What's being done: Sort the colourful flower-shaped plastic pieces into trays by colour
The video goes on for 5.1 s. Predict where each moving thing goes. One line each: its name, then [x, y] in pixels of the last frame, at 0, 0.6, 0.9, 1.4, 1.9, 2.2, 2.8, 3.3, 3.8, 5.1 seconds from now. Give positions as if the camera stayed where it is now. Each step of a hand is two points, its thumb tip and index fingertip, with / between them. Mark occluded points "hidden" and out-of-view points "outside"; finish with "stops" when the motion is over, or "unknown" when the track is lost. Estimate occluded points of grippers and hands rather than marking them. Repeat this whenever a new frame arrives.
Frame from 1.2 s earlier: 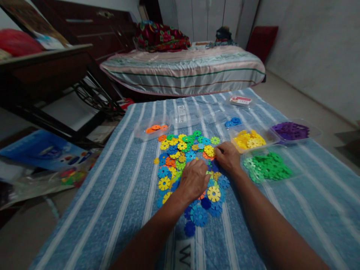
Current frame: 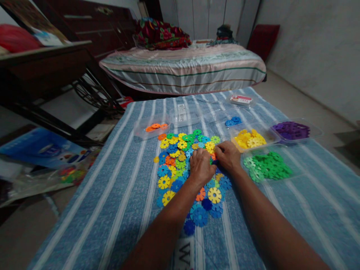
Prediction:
green flower piece: [211, 160] [206, 159] [246, 151] hidden hidden hidden hidden hidden hidden hidden
light green flower piece: hidden [206, 178] [207, 180] [209, 183] [212, 187] stops
left hand: [213, 166]/[210, 160] [203, 158]/[200, 164] [242, 151]/[240, 151] [209, 187]/[211, 178] [195, 175]/[198, 170] [190, 172]/[195, 166] [183, 169]/[188, 162] [178, 166]/[182, 167] [172, 163]/[175, 167] [182, 169]/[181, 161]

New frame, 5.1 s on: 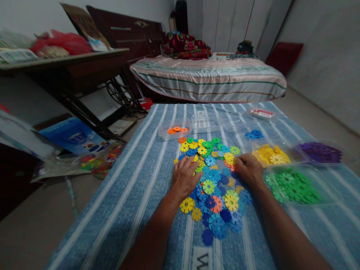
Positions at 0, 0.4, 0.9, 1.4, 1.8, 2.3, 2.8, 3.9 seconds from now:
left hand: [200, 173]/[200, 165] [194, 169]/[196, 166] [194, 167]/[195, 167] [192, 163]/[194, 163] [226, 153]/[226, 156] [211, 149]/[211, 150] [195, 166]/[194, 162] [190, 158]/[191, 163]

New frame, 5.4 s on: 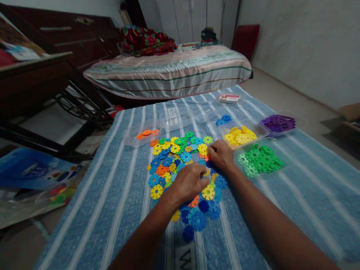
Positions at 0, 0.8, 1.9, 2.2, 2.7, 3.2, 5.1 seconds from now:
yellow flower piece: [208, 193] [208, 195] hidden hidden [208, 173] [213, 161] hidden
left hand: [207, 180]/[204, 181] [209, 194]/[204, 190] [205, 171]/[205, 173] [205, 173]/[205, 173] [205, 175]/[207, 175] [215, 159]/[210, 161] [224, 142]/[226, 140]

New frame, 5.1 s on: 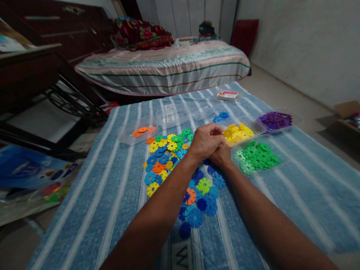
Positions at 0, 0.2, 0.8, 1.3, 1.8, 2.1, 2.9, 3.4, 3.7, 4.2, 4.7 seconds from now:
orange flower piece: [190, 197] [190, 197] [190, 197] [190, 197] [198, 205] [204, 211] stops
orange flower piece: hidden hidden hidden hidden [184, 186] [184, 186] [184, 186] [190, 186] [186, 185] [142, 133] hidden
light green flower piece: [183, 184] [183, 184] [183, 184] [193, 182] [204, 178] stops
left hand: [220, 139]/[223, 138] [215, 142]/[218, 143] [175, 182]/[176, 184] [189, 192]/[191, 190] [211, 213]/[213, 214] [202, 204]/[205, 202] [198, 197]/[201, 200] [194, 187]/[196, 183] [194, 181]/[191, 186] [139, 133]/[136, 133] [197, 197]/[196, 199]
right hand: [207, 144]/[206, 143] [206, 145]/[206, 146] [208, 146]/[207, 149] stops

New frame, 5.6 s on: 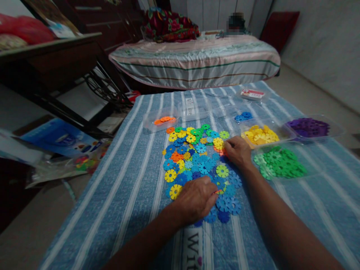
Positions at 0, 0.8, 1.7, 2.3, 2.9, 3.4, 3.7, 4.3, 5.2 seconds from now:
orange flower piece: [217, 193] [178, 131] hidden hidden hidden hidden hidden hidden hidden
yellow flower piece: [176, 192] [176, 192] [176, 192] [179, 196] [178, 196] [204, 171] hidden hidden hidden
left hand: [217, 196]/[214, 201] [177, 129]/[175, 133] [175, 186]/[172, 189] [178, 200]/[180, 190] [179, 197]/[172, 199] [204, 168]/[201, 171] [238, 137]/[241, 137] [184, 189]/[181, 194] [193, 194]/[185, 198]

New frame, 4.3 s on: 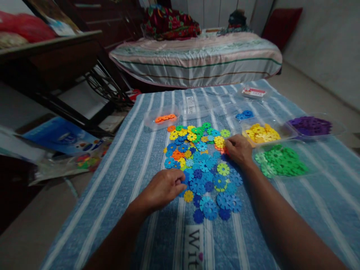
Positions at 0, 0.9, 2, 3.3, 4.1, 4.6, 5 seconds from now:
small yellow flower piece: [188, 196] [192, 193] [180, 189] [248, 131] hidden hidden hidden
yellow flower piece: [172, 173] [172, 173] [172, 173] [172, 173] [172, 175] [174, 179] [177, 166]
left hand: [185, 187]/[182, 191] [194, 192]/[186, 195] [181, 184]/[178, 187] [244, 134]/[245, 133] [175, 179]/[172, 177] [177, 177]/[170, 180] [179, 164]/[171, 167]

